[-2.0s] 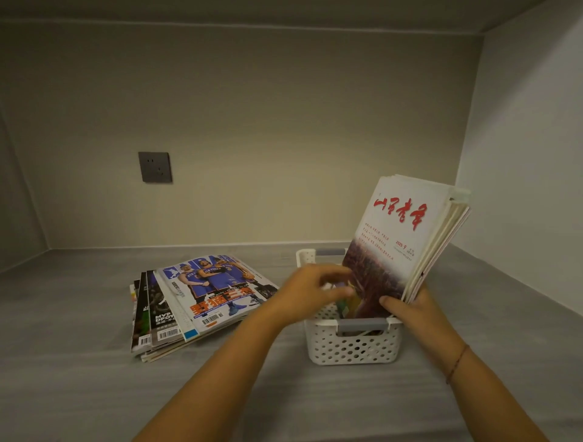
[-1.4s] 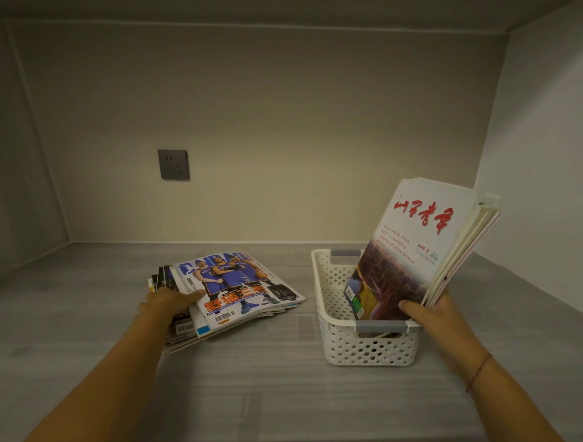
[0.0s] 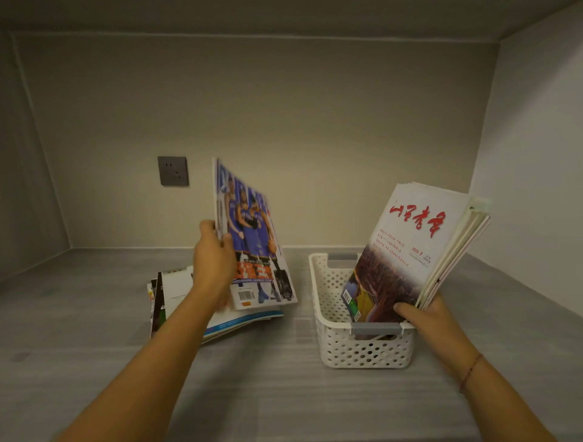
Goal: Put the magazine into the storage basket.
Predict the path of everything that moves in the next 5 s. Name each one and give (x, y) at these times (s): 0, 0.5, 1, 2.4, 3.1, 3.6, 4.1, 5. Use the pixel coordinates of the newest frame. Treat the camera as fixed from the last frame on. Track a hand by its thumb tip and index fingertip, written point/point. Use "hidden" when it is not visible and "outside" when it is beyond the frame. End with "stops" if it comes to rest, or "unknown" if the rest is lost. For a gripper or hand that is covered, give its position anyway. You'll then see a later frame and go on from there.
bundle of magazines: (412, 259) (412, 259) (431, 255) (444, 264) (444, 261) (444, 260) (446, 263) (448, 264)
blue NBA magazine: (251, 239) (311, 203) (395, 244) (397, 259) (397, 259) (399, 258) (414, 256) hidden
white magazine with red calligraphy and orange landscape back: (219, 314) (219, 314) (219, 314) (202, 294) (226, 272) (300, 191) (387, 229) (403, 259)
left hand: (225, 232)/(222, 227) (301, 213)/(290, 205) (395, 276)/(381, 259) (195, 298)/(151, 302) (195, 262)/(198, 264) (286, 211)/(284, 211) (358, 251)/(360, 232) (327, 270)/(332, 253)
right hand: (393, 304)/(398, 275) (390, 304)/(398, 270) (389, 288)/(393, 259) (391, 305)/(398, 282) (388, 304)/(395, 282) (389, 305)/(395, 281) (386, 302)/(390, 273) (389, 303)/(399, 269)

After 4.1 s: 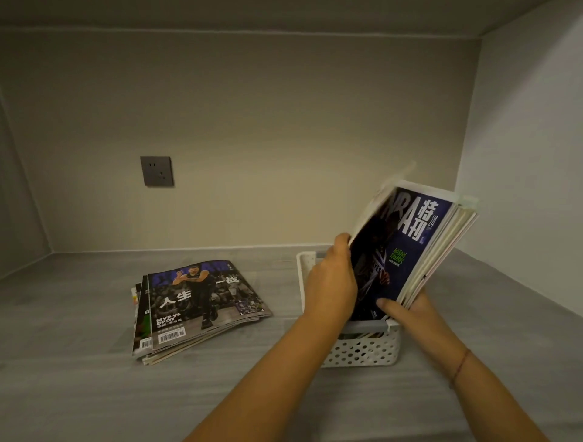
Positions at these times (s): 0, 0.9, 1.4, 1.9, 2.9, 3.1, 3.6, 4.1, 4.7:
white magazine with red calligraphy and orange landscape back: (363, 228) (385, 257) (381, 257) (383, 258) (385, 257) (386, 257) (387, 256) (404, 254) hidden
NBA magazine with one dark and one white cover: (200, 297) (200, 297) (200, 297) (179, 299) (270, 204) (280, 192) (325, 208) (378, 230) (381, 254)
left hand: (343, 250)/(345, 230) (313, 270)/(319, 252) (179, 305)/(136, 314) (150, 311)/(131, 312) (260, 219)/(253, 203) (274, 218)/(262, 200) (311, 232)/(310, 220) (368, 261)/(362, 245) (372, 290)/(371, 278)

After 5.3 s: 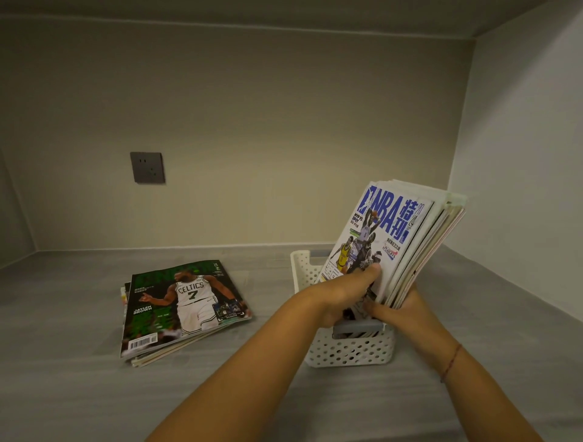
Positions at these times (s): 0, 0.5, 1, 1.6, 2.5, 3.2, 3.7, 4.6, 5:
bundle of magazines: (424, 255) (427, 256) (428, 254) (428, 256) (430, 256) (432, 255) (430, 255) (397, 247) (382, 247)
NBA magazine with one dark and one white cover: (375, 249) (374, 256) (375, 255) (374, 256) (377, 255) (408, 245) (413, 242) hidden hidden
green Celtics basketball magazine: (181, 303) (181, 303) (179, 301) (191, 300) (313, 209) (367, 245) (366, 246) (349, 241) (340, 243)
left hand: (379, 263)/(370, 268) (259, 262)/(262, 253) (165, 306)/(123, 321) (157, 296)/(156, 297) (308, 235)/(297, 212) (377, 285)/(368, 258) (405, 254)/(395, 235) (362, 238)/(349, 236) (375, 210)/(333, 187)
right hand: (363, 303)/(373, 257) (366, 300)/(378, 282) (366, 299)/(380, 271) (366, 300)/(376, 279) (365, 301)/(376, 277) (365, 301)/(372, 264) (365, 303)/(373, 260) (348, 305)/(359, 244) (340, 296)/(365, 238)

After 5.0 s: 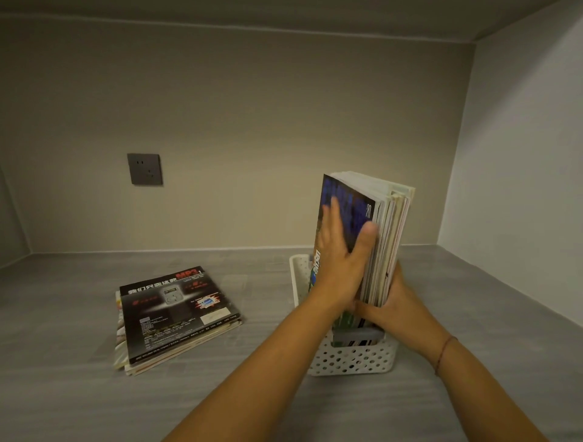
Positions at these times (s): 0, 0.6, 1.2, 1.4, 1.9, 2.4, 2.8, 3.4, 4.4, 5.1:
bundle of magazines: (384, 253) (383, 253) (389, 251) (391, 252) (413, 250) (418, 253) (424, 254) (425, 253) (424, 254) (431, 255)
green Celtics basketball magazine: (343, 251) (343, 266) (345, 253) (342, 254) (362, 251) (365, 256) (367, 259) (368, 258) (388, 249) (404, 237)
magazine with black MP3 advert and woman on cover: (175, 312) (175, 312) (175, 312) (175, 312) (175, 312) (175, 312) (175, 312) (159, 310) (364, 235) (363, 245)
left hand: (378, 215)/(334, 191) (406, 215)/(395, 180) (334, 194)/(325, 192) (336, 250)/(361, 276) (355, 245)/(364, 274) (344, 253)/(360, 283) (198, 296)/(158, 305) (143, 310)/(136, 312) (358, 258)/(345, 229) (369, 275)/(366, 270)
right hand: (341, 303)/(367, 244) (342, 298)/(370, 237) (345, 294)/(366, 252) (350, 293)/(370, 258) (367, 282)/(381, 263) (363, 292)/(378, 270) (366, 291)/(380, 273) (366, 293)/(380, 276) (364, 291)/(380, 264) (369, 290)/(382, 257)

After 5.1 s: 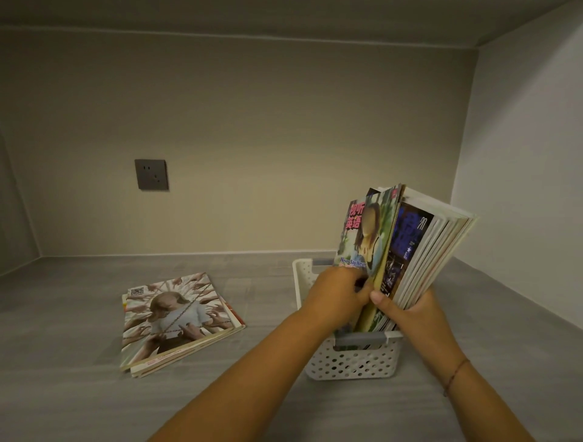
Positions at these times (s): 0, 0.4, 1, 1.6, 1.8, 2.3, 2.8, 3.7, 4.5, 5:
green Celtics basketball magazine: (405, 242) (422, 227) (404, 211) (403, 212) (403, 211) (404, 211) (405, 212) (413, 215) (417, 219) (387, 202)
magazine with black MP3 advert and woman on cover: (364, 251) (377, 262) (377, 266) (370, 270) (369, 269) (370, 270) (371, 270) (391, 264) (401, 262) (410, 255)
magazine with child and pointing hands illustration: (175, 318) (175, 318) (175, 318) (175, 318) (175, 318) (170, 319) (180, 315) (365, 231) (359, 256) (367, 265)
left hand: (371, 279)/(369, 275) (364, 309)/(364, 314) (378, 324)/(375, 273) (175, 316)/(128, 327) (166, 312)/(138, 322) (142, 332)/(118, 340) (164, 319)/(160, 322) (349, 270)/(340, 229) (369, 290)/(355, 297) (372, 308)/(364, 287)
right hand: (370, 295)/(384, 262) (370, 298)/(381, 269) (371, 295)/(385, 266) (376, 291)/(388, 279) (375, 291)/(386, 278) (376, 290)/(389, 275) (375, 290)/(386, 276) (373, 290)/(383, 272) (376, 292)/(387, 265) (374, 292)/(385, 263)

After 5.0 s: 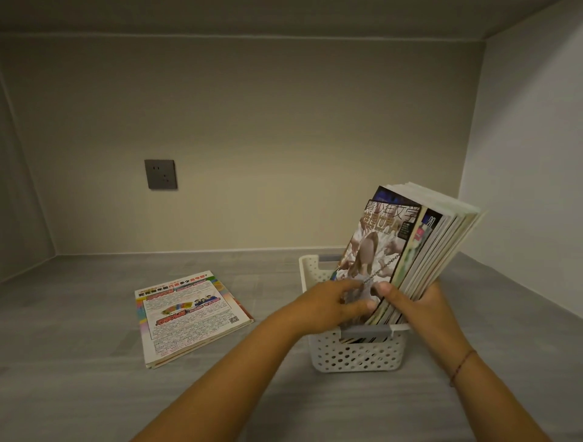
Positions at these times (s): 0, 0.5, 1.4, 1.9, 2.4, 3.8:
green Celtics basketball magazine: (392, 197) (396, 199) (410, 206) (410, 207) (410, 207) hidden
magazine with child and pointing hands illustration: (372, 260) (373, 260) (375, 262) (373, 268) (373, 268) (397, 266)
white magazine with red title and rainbow-edged back: (189, 314) (189, 314) (189, 314) (189, 314) (185, 312) (396, 219)
left hand: (377, 301)/(370, 281) (378, 312)/(375, 269) (385, 307)/(375, 286) (233, 283)/(213, 278) (176, 318)/(151, 314) (374, 257)/(368, 241)

